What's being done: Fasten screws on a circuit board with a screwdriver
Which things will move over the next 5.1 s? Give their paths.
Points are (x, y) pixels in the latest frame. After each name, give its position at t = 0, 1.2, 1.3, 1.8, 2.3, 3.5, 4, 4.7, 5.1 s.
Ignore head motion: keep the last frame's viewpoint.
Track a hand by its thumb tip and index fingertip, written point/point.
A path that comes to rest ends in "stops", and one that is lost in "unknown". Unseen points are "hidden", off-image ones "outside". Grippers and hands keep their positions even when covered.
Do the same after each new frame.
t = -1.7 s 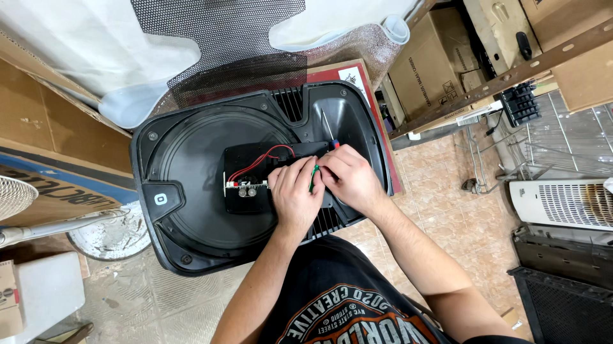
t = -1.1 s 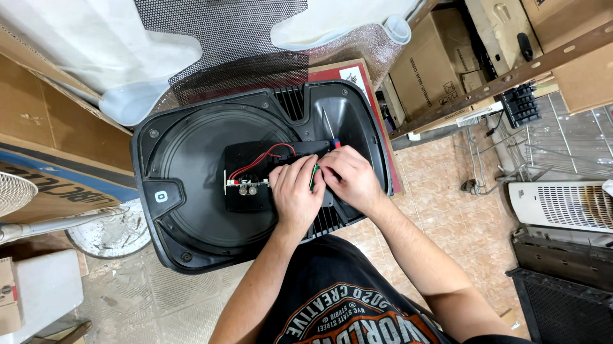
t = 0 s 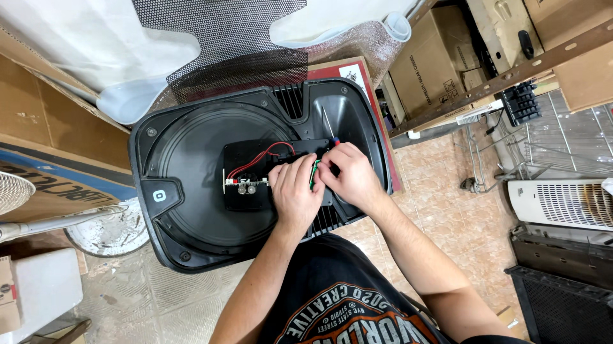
red and blue screwdriver: (334, 138) (334, 138) (334, 138) (334, 138) (334, 141) (359, 182) (356, 182) (359, 177) (354, 184)
right hand: (321, 163)/(324, 165) (320, 161)/(323, 166) (321, 161)/(323, 167) (320, 161)/(323, 165) (336, 159)/(342, 144) (374, 191)/(364, 180) (365, 194)/(371, 180) (376, 198)/(376, 177) (373, 202)/(388, 193)

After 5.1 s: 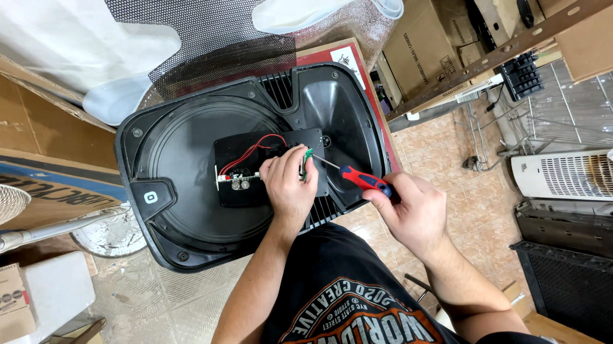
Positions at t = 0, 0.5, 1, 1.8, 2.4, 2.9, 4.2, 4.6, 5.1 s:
right hand: (369, 189)/(384, 180) (382, 193)/(362, 189) (375, 183)/(390, 167) (379, 181)/(388, 170) (378, 187)/(385, 173) (372, 190)/(363, 184) (367, 193)/(370, 172) (372, 189)/(367, 171) (368, 178)/(357, 171)

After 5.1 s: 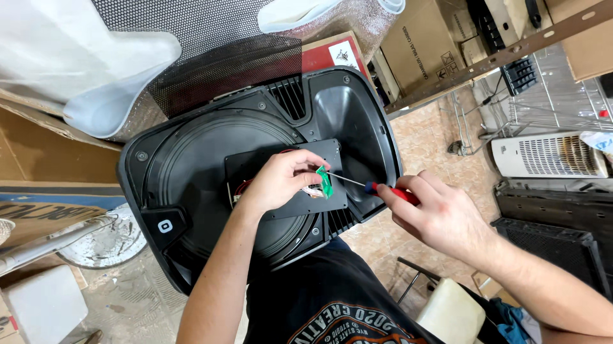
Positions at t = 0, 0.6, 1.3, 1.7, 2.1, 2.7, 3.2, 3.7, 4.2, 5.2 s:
red and blue screwdriver: (372, 188) (374, 176) (377, 178) (376, 181) (373, 188) (377, 186) (374, 191) (374, 184) (374, 185) (377, 178)
left hand: (325, 182)/(329, 165) (325, 183)/(327, 168) (324, 186)/(327, 170) (314, 181)/(326, 173) (320, 178)/(321, 177) (321, 177)/(318, 179) (319, 178)/(321, 176) (321, 176)/(315, 178) (321, 178)/(315, 180) (319, 172)/(321, 172)
right hand: (398, 198)/(386, 190) (397, 182)/(386, 179) (393, 179)/(381, 177) (385, 190)/(377, 171) (398, 194)/(387, 189) (390, 197)/(385, 180) (391, 198)/(384, 188) (391, 190)/(383, 188) (388, 193)/(379, 185) (386, 187)/(380, 170)

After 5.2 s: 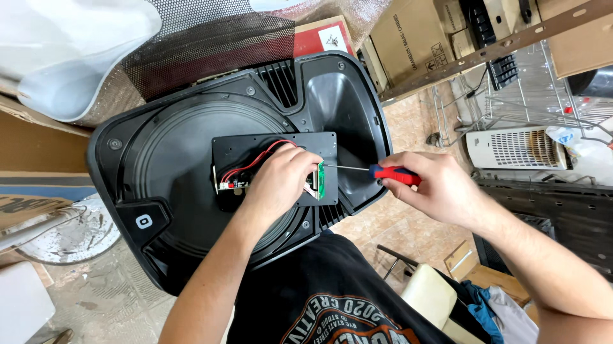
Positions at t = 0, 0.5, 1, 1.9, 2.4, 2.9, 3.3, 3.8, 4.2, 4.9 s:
red and blue screwdriver: (375, 171) (371, 168) (358, 154) (305, 163) (385, 176) (389, 186) (387, 191) (383, 193) (387, 191) (403, 193)
small green circuit board: (321, 181) (321, 186) (320, 184) (306, 179) (320, 162) (324, 162) (324, 164) (330, 176) (327, 174) (339, 179)
black amplifier panel with red wires: (275, 172) (282, 171) (294, 173) (301, 182) (301, 176) (308, 177) (309, 177) (317, 176) (313, 174) (325, 175)
left hand: (315, 164)/(317, 164) (317, 174)/(321, 164) (324, 182)/(318, 174) (313, 188)/(300, 169) (333, 161)/(315, 169) (336, 161)/(322, 171) (339, 162)/(324, 171) (325, 175)/(323, 173) (322, 181)/(320, 172) (331, 181)/(332, 182)
right hand: (385, 180)/(379, 162) (374, 179)/(377, 161) (355, 171)/(360, 151) (313, 180)/(309, 157) (383, 183)/(386, 169) (387, 189)/(389, 178) (387, 194)/(389, 183) (387, 194)/(384, 185) (392, 198)/(384, 190) (413, 202)/(402, 194)

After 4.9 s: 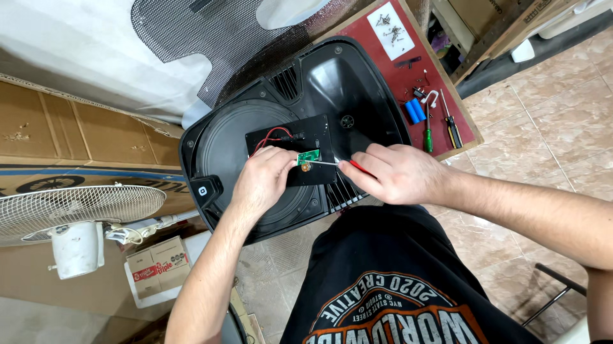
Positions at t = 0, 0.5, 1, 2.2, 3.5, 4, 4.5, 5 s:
red and blue screwdriver: (345, 164) (348, 165) (349, 164) (439, 63) (424, 45) (327, 144) (320, 144) (320, 137)
small green circuit board: (308, 157) (309, 151) (311, 152) (321, 154) (311, 153) (287, 154) stops
left hand: (298, 159)/(301, 160) (299, 158)/(300, 161) (299, 158)/(299, 164) (325, 158)/(313, 145) (318, 155)/(296, 142) (286, 153)/(269, 134) (283, 155)/(278, 142) (277, 148)/(273, 142)
right hand: (358, 173)/(347, 166) (353, 174)/(347, 159) (356, 171)/(348, 158) (435, 65)/(435, 67) (415, 59)/(405, 48) (316, 156)/(312, 149) (299, 158)/(303, 153) (300, 152)/(303, 147)

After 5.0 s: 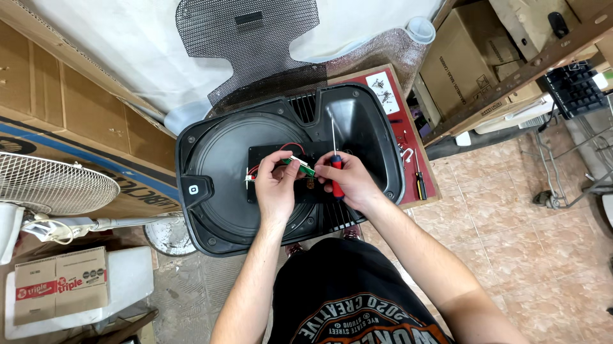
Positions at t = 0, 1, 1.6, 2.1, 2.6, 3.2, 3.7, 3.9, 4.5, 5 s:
red and blue screwdriver: (336, 160) (343, 152) (340, 158) (335, 161) (337, 158) (338, 149) (338, 146) (337, 146) (340, 151) (341, 151)
small green circuit board: (302, 167) (300, 164) (299, 161) (298, 163) (299, 164) (313, 160) (312, 158) stops
left hand: (296, 160)/(291, 153) (295, 159)/(290, 153) (300, 160)/(290, 146) (300, 161)/(291, 152) (306, 159)/(290, 158) (313, 165)/(315, 152) (309, 161)/(312, 149) (309, 161)/(315, 149) (312, 157)/(315, 146) (315, 158)/(317, 147)
right hand: (314, 169)/(317, 165) (319, 160)/(321, 154) (318, 165)/(317, 154) (316, 167)/(313, 161) (319, 170)/(316, 160) (320, 160)/(316, 153) (317, 157)/(316, 149) (318, 158)/(317, 151) (321, 154)/(318, 147) (321, 154)/(320, 147)

